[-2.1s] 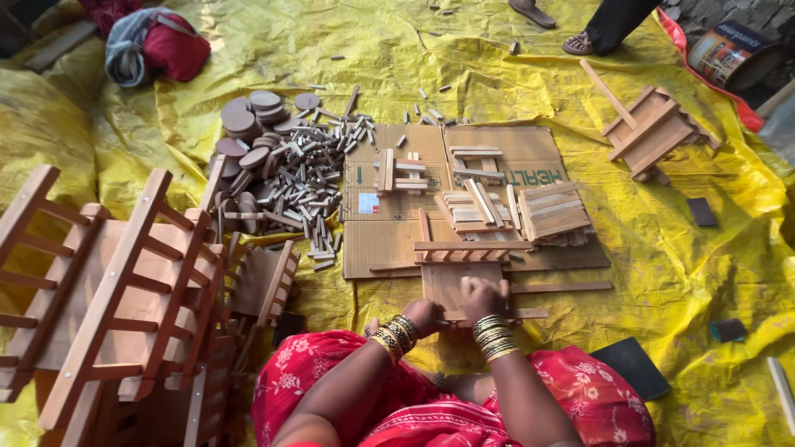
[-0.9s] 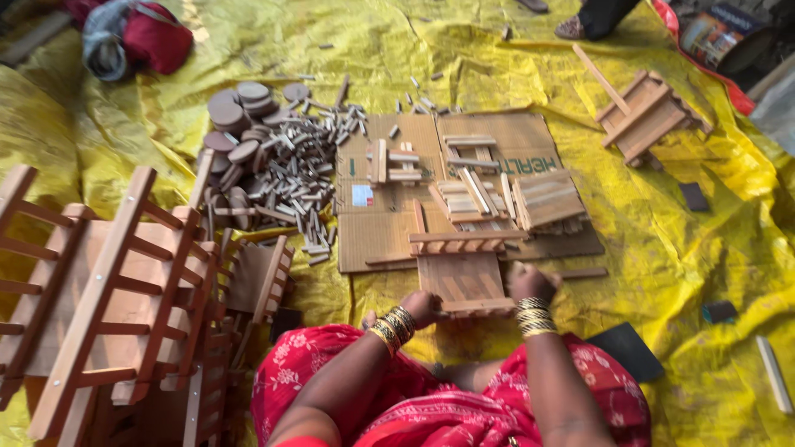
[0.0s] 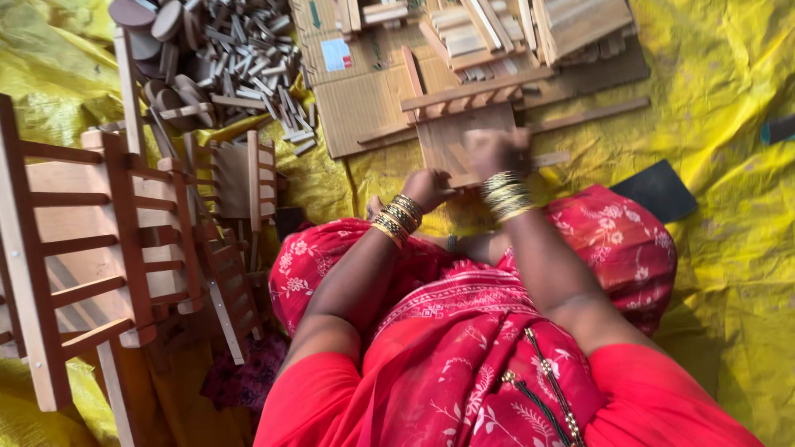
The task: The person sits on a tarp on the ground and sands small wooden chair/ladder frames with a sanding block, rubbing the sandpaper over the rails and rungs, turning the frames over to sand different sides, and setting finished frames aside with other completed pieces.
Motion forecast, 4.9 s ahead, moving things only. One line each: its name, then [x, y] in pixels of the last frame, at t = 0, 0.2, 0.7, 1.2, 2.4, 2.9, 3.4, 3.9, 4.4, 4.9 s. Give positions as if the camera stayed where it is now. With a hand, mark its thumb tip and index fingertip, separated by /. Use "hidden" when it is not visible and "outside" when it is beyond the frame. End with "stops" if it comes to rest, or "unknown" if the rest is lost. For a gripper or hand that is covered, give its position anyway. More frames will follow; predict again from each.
small wooden frame with ladder rails: [466, 130] [468, 135] [469, 137] [482, 140] [481, 160] [476, 152] [488, 156] [471, 160] [479, 156] [483, 157]
left hand: [465, 191]/[453, 178] [457, 197]/[447, 184] [463, 195]/[452, 183] [476, 197]/[463, 189] [502, 214]/[482, 214] [498, 212]/[475, 212] [501, 208]/[480, 210] [497, 211]/[478, 213] [499, 207]/[482, 207] [497, 213]/[478, 216]
right hand: [476, 123]/[482, 137] [441, 140]/[448, 154] [481, 132]/[488, 147] [556, 108]/[560, 128] [481, 57]/[487, 69] [429, 84]/[429, 68] [523, 40]/[517, 35] [459, 67]/[452, 67] [484, 52]/[477, 49] [528, 36]/[521, 35]

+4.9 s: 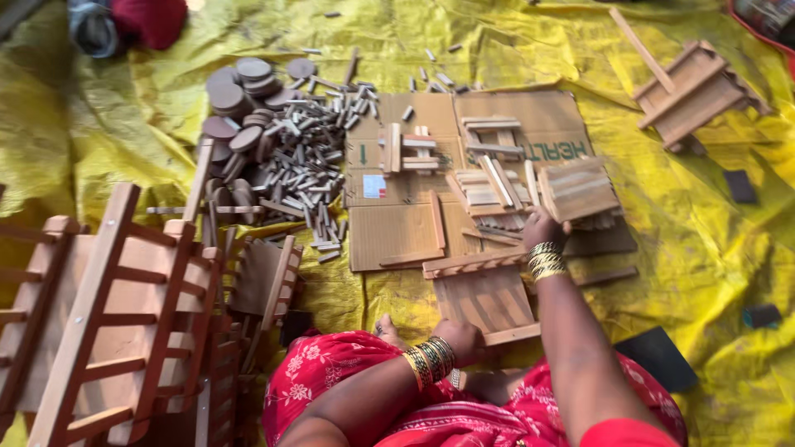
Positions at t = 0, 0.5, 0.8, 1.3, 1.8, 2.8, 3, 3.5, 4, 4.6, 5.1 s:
small wooden frame with ladder rails: [484, 298] [473, 307] [482, 303] [469, 310] [482, 300] [485, 294] [488, 310] [491, 311] [489, 329] [462, 331] [503, 322]
small dark sanding block: hidden hidden hidden hidden [568, 277] [510, 314] [522, 308] [552, 307] [561, 318] [574, 279] [575, 330]
left hand: [494, 356]/[474, 355] [485, 360]/[472, 360] [489, 366]/[477, 367] [484, 366]/[470, 366] [486, 363]/[476, 363] [417, 254]/[411, 254] [422, 253]/[409, 254] [415, 250]/[442, 253] [409, 264]/[430, 293] [436, 347]/[406, 350] [491, 323]/[452, 339]
right hand: [531, 207]/[525, 204] [440, 234]/[431, 230] [541, 215]/[534, 207] [457, 231]/[447, 223] [589, 231]/[586, 230] [504, 272]/[501, 268] [508, 260]/[504, 258] [531, 250]/[521, 247] [540, 254]/[528, 248] [611, 240]/[590, 233] [611, 292]/[579, 288]

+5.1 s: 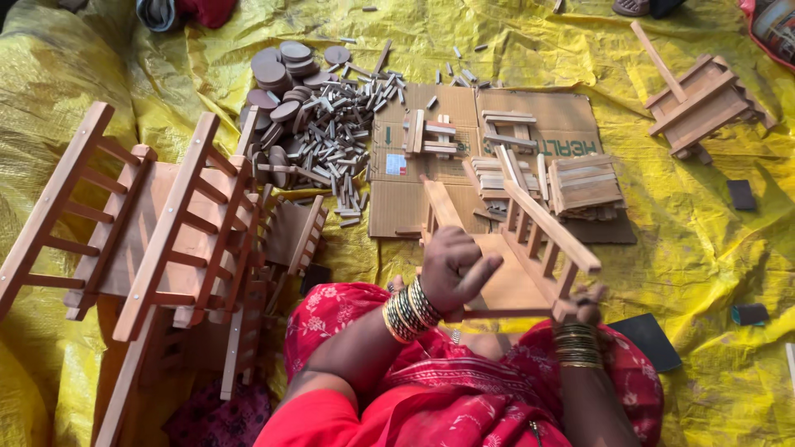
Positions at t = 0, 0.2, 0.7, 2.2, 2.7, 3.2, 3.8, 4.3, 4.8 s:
small wooden frame with ladder rails: [509, 261] [528, 244] [574, 213] [576, 229] [573, 227] [570, 231] [548, 238] [527, 270] [520, 277]
small dark sanding block: [574, 308] [540, 310] [547, 315] [582, 254] [564, 252] [572, 256] [527, 303] [568, 287] [568, 297]
left hand: [499, 261]/[464, 274] [523, 220]/[486, 240] [571, 169]/[545, 190] [563, 186]/[538, 218] [558, 189]/[540, 215] [557, 189]/[538, 215] [519, 192]/[506, 217] [450, 229]/[433, 258] [453, 217]/[442, 244]
right hand: [610, 274]/[580, 270] [582, 266]/[552, 266] [595, 291]/[562, 298] [558, 284]/[568, 260] [536, 286]/[556, 254] [555, 288]/[560, 264] [525, 325]/[519, 312] [576, 286]/[574, 267] [579, 280]/[564, 265]

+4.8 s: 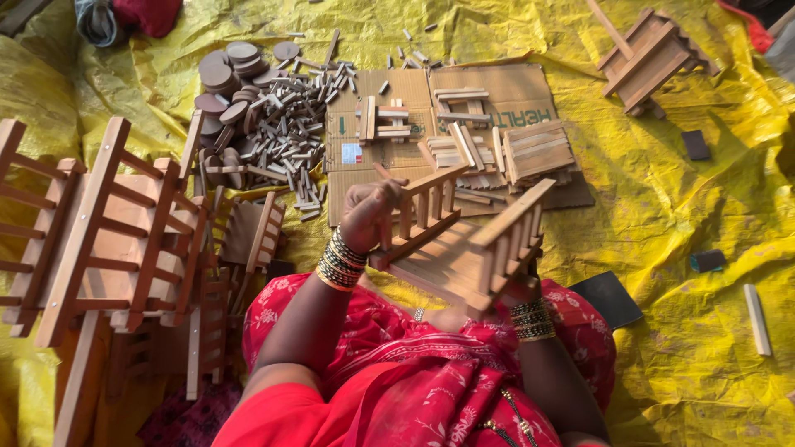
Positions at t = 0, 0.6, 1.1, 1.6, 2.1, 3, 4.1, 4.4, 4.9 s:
small wooden frame with ladder rails: [462, 246] [442, 228] [429, 232] [430, 236] [425, 238] [440, 242] [444, 247] [454, 253] [446, 253]
small dark sanding block: [522, 261] [522, 272] [503, 269] [492, 261] [484, 261] [458, 243] [464, 243] [523, 228] [460, 230]
left hand: [379, 192]/[376, 221] [353, 184]/[351, 209] [363, 187]/[379, 202] [377, 201]/[378, 211] [365, 200]/[397, 206] [406, 235]/[417, 236] [410, 241]/[420, 243] [429, 259]/[426, 243] [428, 266]/[428, 246]
right hand: [528, 243]/[512, 230] [521, 248]/[512, 250] [508, 253]/[493, 251] [496, 240]/[491, 254] [489, 245]/[480, 244] [456, 244]/[457, 233] [469, 246]/[470, 256] [528, 235]/[525, 223] [471, 243]/[466, 227]

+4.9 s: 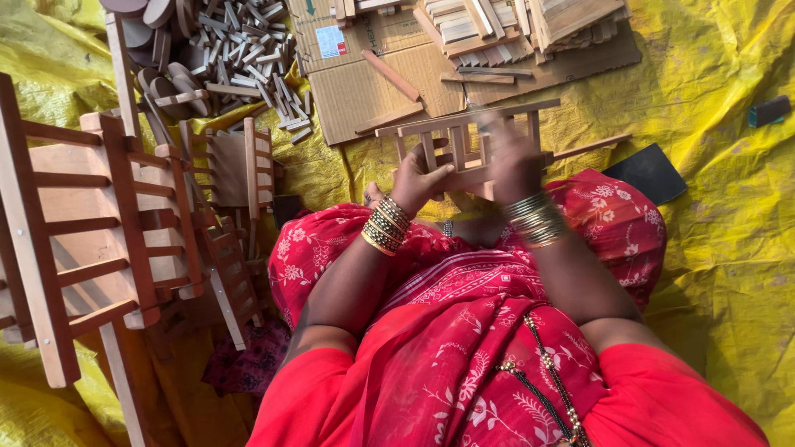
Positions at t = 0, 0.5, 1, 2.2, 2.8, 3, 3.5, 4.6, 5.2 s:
small wooden frame with ladder rails: [470, 149] [477, 148] [469, 156] [469, 145] [468, 148] [477, 146] [471, 143] [442, 124] [446, 127]
small dark sanding block: [487, 122] [418, 139] [515, 118] [496, 102] [444, 113] [523, 85] [425, 132] [577, 118] [503, 136]
left hand: [451, 169]/[446, 144] [448, 165]/[446, 140] [446, 172]/[446, 147] [455, 153]/[456, 136] [455, 154]/[453, 137] [449, 156]/[452, 136] [452, 158]/[449, 140] [410, 156]/[405, 137] [417, 158]/[411, 135]
right hand: [501, 136]/[495, 116] [438, 159]/[429, 138] [521, 127]/[506, 110] [489, 103]/[483, 93] [451, 116]/[448, 114] [521, 93]/[517, 88] [449, 129]/[446, 123] [580, 127]/[582, 125] [512, 132]/[519, 111]

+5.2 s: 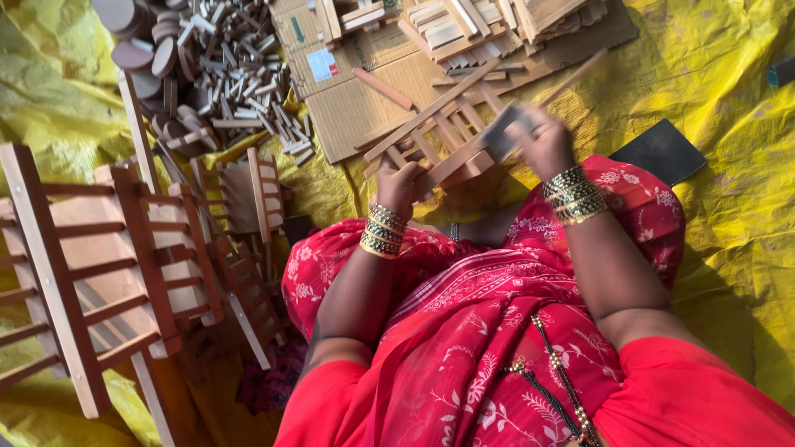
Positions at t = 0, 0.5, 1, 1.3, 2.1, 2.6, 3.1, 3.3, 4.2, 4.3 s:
small wooden frame with ladder rails: [445, 130] [465, 143] [465, 128] [457, 131] [457, 141] [469, 144] [463, 140] [464, 140] [449, 137] [444, 133]
small dark sanding block: [504, 132] [507, 111] [507, 101] [490, 134] [464, 130] [516, 97] hidden hidden [597, 102] [596, 110]
left hand: [419, 164]/[411, 142] [438, 150]/[437, 141] [430, 127]/[449, 135] [432, 133]/[457, 141] [445, 136]/[432, 111] [422, 145]/[447, 143] [414, 145]/[442, 145] [417, 147]/[442, 146] [411, 158]/[417, 152] [403, 162]/[411, 153]
right hand: [512, 126]/[517, 104] [503, 104]/[506, 105] [503, 105]/[510, 96] [484, 132]/[488, 125] [467, 139]/[461, 111] [520, 105]/[523, 82] [492, 154]/[477, 135] [531, 117]/[531, 91] [604, 100]/[603, 94] [607, 106]/[604, 102]

